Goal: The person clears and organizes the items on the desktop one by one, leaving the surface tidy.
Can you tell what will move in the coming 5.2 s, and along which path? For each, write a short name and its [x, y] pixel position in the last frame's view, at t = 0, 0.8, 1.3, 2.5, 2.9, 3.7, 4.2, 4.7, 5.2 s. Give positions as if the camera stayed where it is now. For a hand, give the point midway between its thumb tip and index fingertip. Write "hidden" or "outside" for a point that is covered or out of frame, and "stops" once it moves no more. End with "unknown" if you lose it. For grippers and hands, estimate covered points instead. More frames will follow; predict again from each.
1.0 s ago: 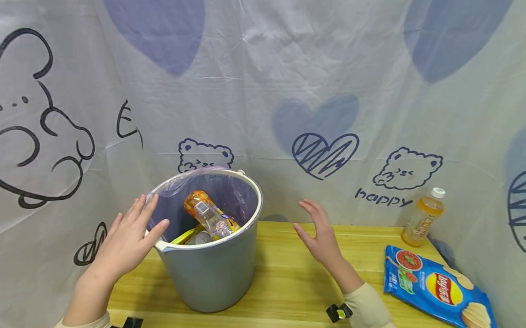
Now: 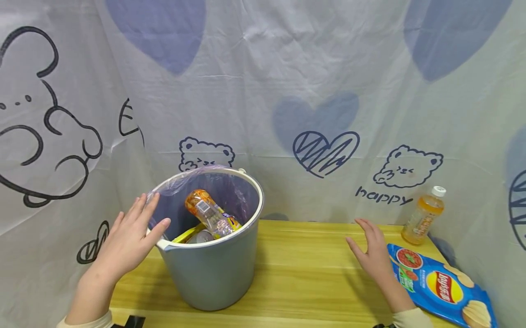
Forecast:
orange-labeled plastic bottle with white cap: [423, 217] [423, 217] [423, 217] [423, 217] [421, 217] [418, 217] [411, 217] [399, 214] [387, 213]
right hand: [345, 226] [398, 237] [417, 234] [425, 196] [423, 193] [417, 197] [404, 201] [385, 204] [373, 207]

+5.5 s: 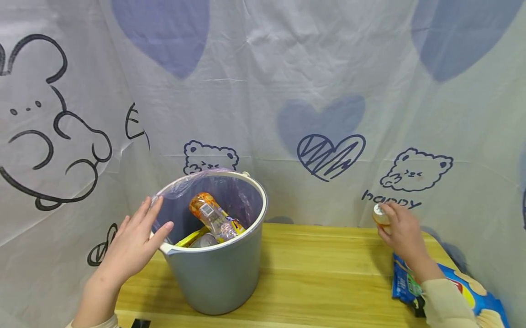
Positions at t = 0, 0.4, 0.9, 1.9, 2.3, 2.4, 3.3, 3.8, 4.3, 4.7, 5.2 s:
orange-labeled plastic bottle with white cap: [385, 219] [373, 218] [354, 221] [323, 219] [315, 210] [314, 207] [272, 203] [244, 209] [201, 229] stops
right hand: [372, 211] [361, 214] [345, 225] [323, 229] [329, 222] [331, 221] [304, 209] [275, 207] [257, 213] [272, 220] [298, 231]

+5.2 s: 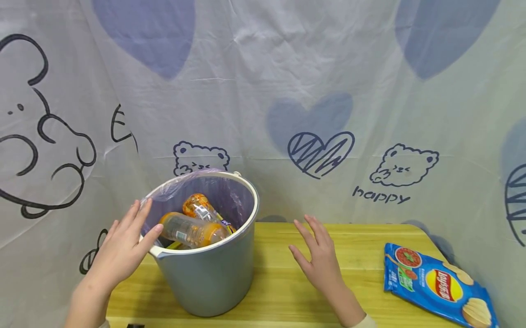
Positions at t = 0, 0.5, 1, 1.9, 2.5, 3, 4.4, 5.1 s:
blue Lay's chip bag: [438, 285] [438, 285] [438, 285] [438, 285] [438, 283] [434, 278] [417, 262] [400, 238]
right hand: [289, 229] [322, 237] [356, 251] [393, 284] [393, 283] [393, 280] [395, 262] [388, 251]

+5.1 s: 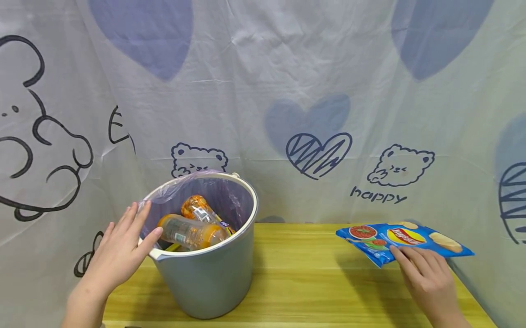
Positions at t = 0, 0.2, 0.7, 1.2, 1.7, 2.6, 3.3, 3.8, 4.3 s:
blue Lay's chip bag: [403, 240] [396, 235] [378, 222] [346, 215] [326, 205] [276, 181] [230, 183] [223, 176] [216, 181]
right hand: [386, 251] [384, 247] [375, 236] [355, 230] [346, 224] [314, 195] [275, 192] [269, 188] [258, 191]

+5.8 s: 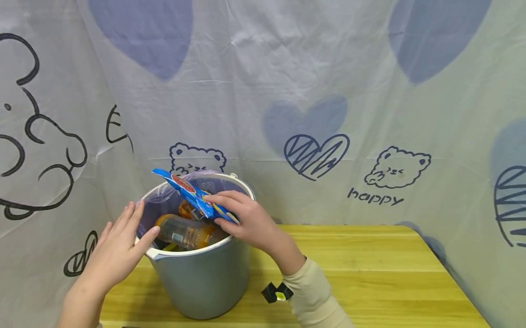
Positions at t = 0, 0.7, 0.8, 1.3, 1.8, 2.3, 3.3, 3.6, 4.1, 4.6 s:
blue Lay's chip bag: [199, 201] [195, 206] [195, 207] [192, 213] [191, 214] [195, 208] [205, 202] stops
right hand: [211, 210] [199, 228] [197, 233] [194, 245] [195, 248] [198, 233] [224, 216] [239, 217] [278, 226] unknown

